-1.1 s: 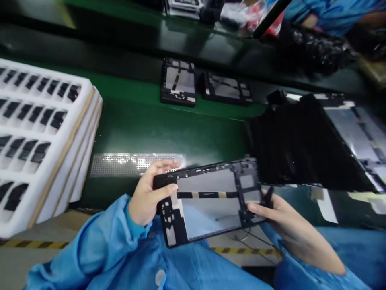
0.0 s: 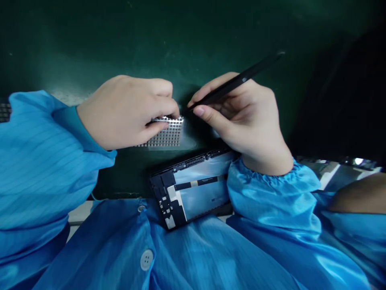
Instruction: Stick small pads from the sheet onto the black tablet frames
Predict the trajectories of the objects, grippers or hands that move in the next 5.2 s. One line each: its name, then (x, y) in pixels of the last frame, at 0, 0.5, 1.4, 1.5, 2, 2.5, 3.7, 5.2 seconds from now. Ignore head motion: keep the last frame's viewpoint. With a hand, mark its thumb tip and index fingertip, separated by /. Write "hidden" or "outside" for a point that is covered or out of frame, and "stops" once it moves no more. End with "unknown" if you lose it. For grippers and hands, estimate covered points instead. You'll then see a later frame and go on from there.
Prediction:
black tweezers: (235, 82) (228, 185) (231, 94) (232, 94) (243, 186) (243, 104) (297, 163) (300, 158)
left hand: (161, 123)/(170, 117) (167, 122)/(160, 119) (166, 117)/(160, 120) (165, 118)/(162, 119) (164, 117)/(162, 118) (165, 118)/(164, 119) (170, 119)/(164, 117) (177, 122)/(164, 113)
right hand: (188, 105)/(192, 99) (192, 180)/(198, 178) (185, 116)/(191, 109) (184, 116)/(192, 108) (199, 174)/(211, 169) (193, 132)/(200, 122) (240, 151)/(247, 147) (252, 150)/(256, 145)

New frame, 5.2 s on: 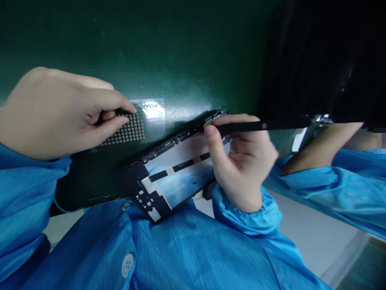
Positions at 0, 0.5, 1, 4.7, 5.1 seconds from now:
black tweezers: (250, 126) (175, 80) (298, 142) hidden (327, 100)
black tablet frame: hidden hidden hidden (200, 129) (183, 192)
left hand: (129, 113)/(124, 107) (128, 112)/(122, 112) (158, 163)/(133, 121) (100, 122)/(78, 74) (123, 214)/(79, 204)
right hand: (211, 128)/(213, 122) (140, 115)/(143, 109) (254, 145)/(260, 137) unknown

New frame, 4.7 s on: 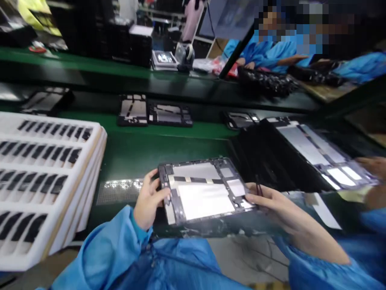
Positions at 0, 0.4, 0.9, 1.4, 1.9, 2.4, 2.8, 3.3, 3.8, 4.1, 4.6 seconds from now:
black tweezers: hidden (231, 179) (187, 176) (202, 192) (193, 211) (188, 178) (201, 185) (201, 213) (189, 181) (195, 180) (223, 197)
black tablet frame: (205, 192) (201, 226) (195, 224) stops
left hand: (168, 183)/(159, 170) (171, 225)/(163, 203) (168, 189)/(170, 191) (168, 187)/(169, 188) (166, 185)/(166, 187) (167, 185)/(168, 187) (167, 185)/(168, 187) (170, 182)/(168, 185) (167, 184)/(168, 186) (169, 183)/(167, 186) (173, 184)/(170, 185)

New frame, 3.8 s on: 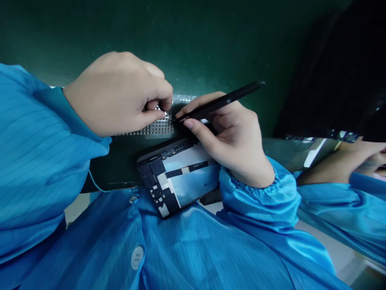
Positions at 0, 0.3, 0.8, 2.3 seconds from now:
black tweezers: (220, 101) (245, 97) (277, 142) (284, 137)
left hand: (155, 104)/(156, 109) (161, 103)/(153, 107) (170, 105)/(159, 107) (162, 105)/(159, 107)
right hand: (182, 124)/(181, 116) (201, 121)/(203, 113) (226, 138)/(234, 130) (237, 133)/(242, 128)

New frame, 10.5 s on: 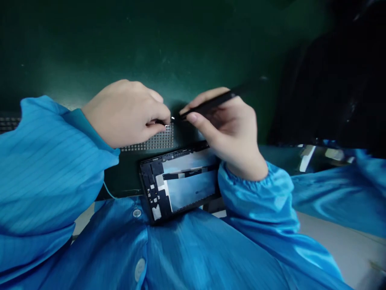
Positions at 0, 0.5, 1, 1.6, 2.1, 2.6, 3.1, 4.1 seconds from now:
black tweezers: (217, 100) (211, 97) (211, 96) (215, 169) (213, 105) (258, 154) (262, 145) (272, 150)
left hand: (163, 124)/(158, 127) (162, 122)/(161, 123) (162, 120)/(163, 123) (162, 118)/(162, 123) (162, 120)/(160, 123) (168, 117)/(163, 122) (170, 116)/(162, 122) (172, 117)/(163, 122)
right hand: (183, 122)/(187, 116) (181, 119)/(182, 114) (178, 123)/(183, 115) (185, 165)/(189, 159) (180, 122)/(181, 116) (228, 148)/(234, 143) (216, 143)/(220, 137) (238, 145)/(242, 143)

